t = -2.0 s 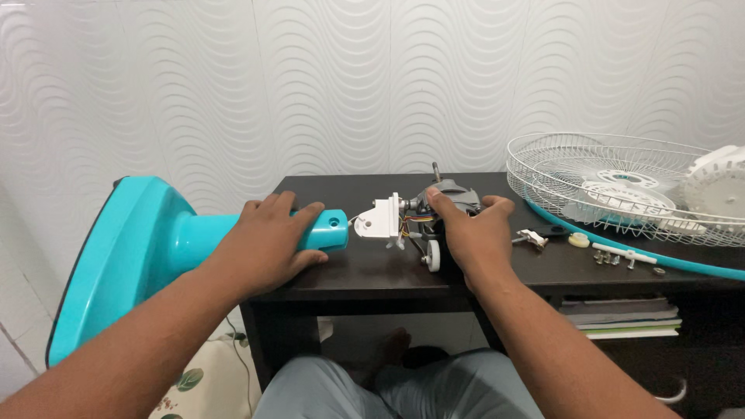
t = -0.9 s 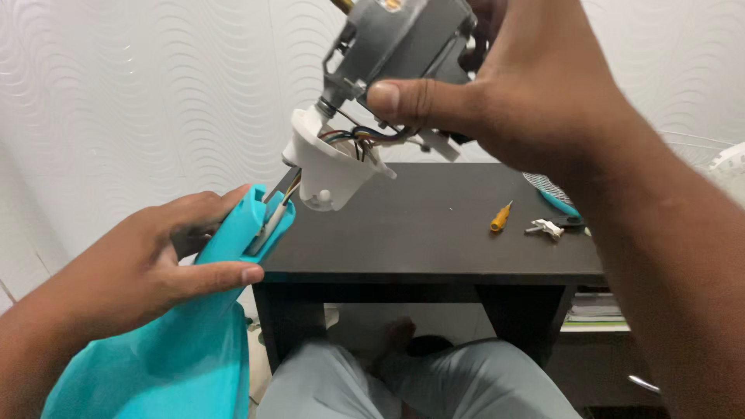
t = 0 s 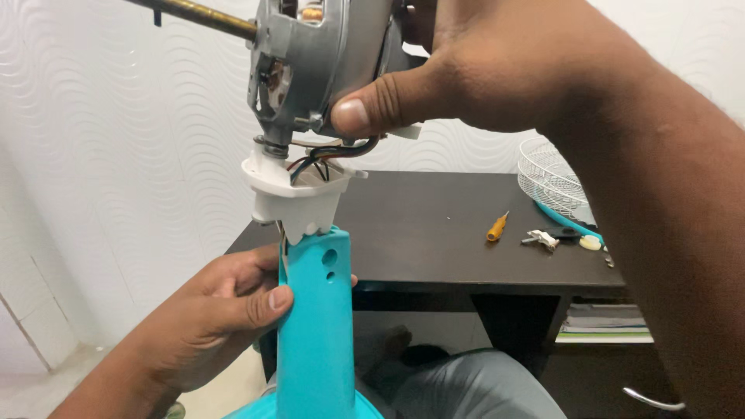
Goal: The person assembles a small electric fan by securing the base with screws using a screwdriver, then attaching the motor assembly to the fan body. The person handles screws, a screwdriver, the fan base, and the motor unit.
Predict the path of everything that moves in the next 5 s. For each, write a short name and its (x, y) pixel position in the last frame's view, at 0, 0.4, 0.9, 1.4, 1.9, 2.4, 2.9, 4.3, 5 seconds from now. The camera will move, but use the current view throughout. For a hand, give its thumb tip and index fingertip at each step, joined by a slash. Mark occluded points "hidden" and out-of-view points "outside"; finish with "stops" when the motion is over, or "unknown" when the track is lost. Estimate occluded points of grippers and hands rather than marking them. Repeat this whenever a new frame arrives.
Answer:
turquoise fan base with neck: (317, 355) (327, 356) (331, 356) (334, 354) (336, 356) (338, 353) (340, 353) (316, 340) (327, 325)
grey fan motor with shaft and white bracket: (320, 58) (318, 55) (312, 66) (305, 64) (289, 68) (300, 68) (280, 88) (292, 115) (309, 120)
left hand: (289, 283)/(323, 261) (296, 282)/(314, 240) (290, 230)/(321, 245) (320, 208)/(326, 253) (329, 215)/(332, 227) (335, 216)/(327, 209) (334, 185)/(337, 187) (316, 193)/(332, 205) (320, 189)/(337, 202)
right hand: (336, 130)/(357, 40) (326, 87)/(380, 44) (328, 82)/(374, 42) (330, 82)/(358, 53) (330, 88)/(351, 54) (322, 112)/(313, 33) (308, 118)/(316, 49) (306, 283)/(369, 200) (294, 340)/(320, 286)

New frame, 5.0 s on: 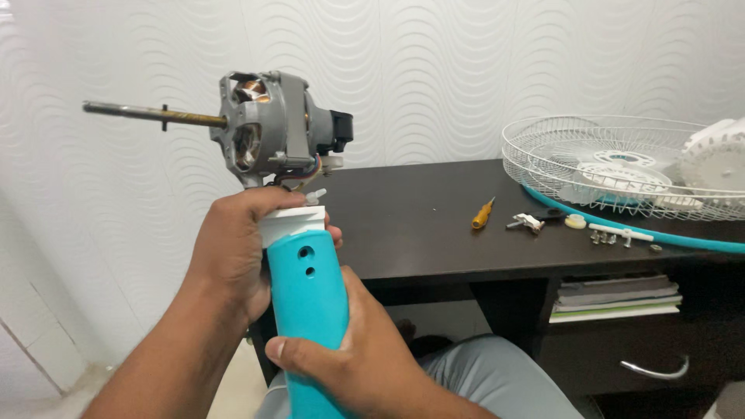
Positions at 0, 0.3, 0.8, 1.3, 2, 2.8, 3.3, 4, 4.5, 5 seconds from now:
turquoise fan base with neck: (312, 332) (307, 325) (311, 320) (312, 319) (319, 319) (311, 315) (313, 314) (331, 335) (330, 331) (325, 334)
grey fan motor with shaft and white bracket: (272, 128) (266, 129) (254, 142) (268, 143) (270, 143) (267, 142) (275, 140) (302, 142) (294, 137) (286, 139)
left hand: (291, 196)/(311, 207) (289, 196)/(307, 201) (281, 195)/(303, 202) (288, 188)/(314, 196) (294, 186)/(318, 196) (282, 180)/(311, 195) (290, 176)/(317, 190) (315, 177)/(339, 193) (302, 172)/(330, 190) (296, 173)/(324, 189)
right hand: (277, 351)/(304, 293) (275, 346)/(299, 290) (272, 334)/(305, 292) (273, 334)/(315, 292) (282, 334)/(317, 286) (276, 337)/(313, 288) (278, 333)/(317, 290) (342, 283)/(372, 292) (538, 227)/(553, 216) (531, 228)/(547, 227)

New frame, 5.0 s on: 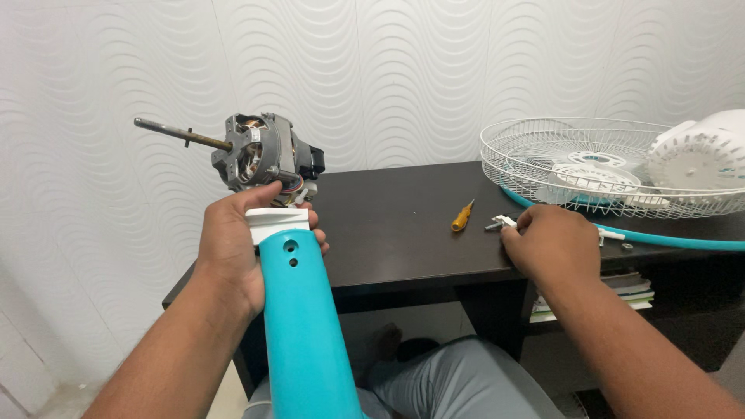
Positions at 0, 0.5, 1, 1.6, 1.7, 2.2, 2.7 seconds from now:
grey fan motor with shaft and white bracket: (263, 152) (258, 152) (252, 153) (250, 145) (249, 144) (250, 144) (277, 141)
small pale locking pin: (509, 222) hidden hidden hidden hidden hidden (306, 249)
left hand: (273, 185)/(302, 201) (268, 184)/(299, 198) (262, 183)/(300, 200) (255, 178)/(300, 195) (255, 176)/(299, 193) (255, 178)/(300, 200) (285, 175)/(312, 188)
right hand: (507, 232)/(522, 231) (515, 227)/(526, 234) (517, 218)/(529, 226) (512, 224)/(519, 222) (512, 223)/(518, 221) (468, 223)/(478, 210) (313, 247)/(315, 242)

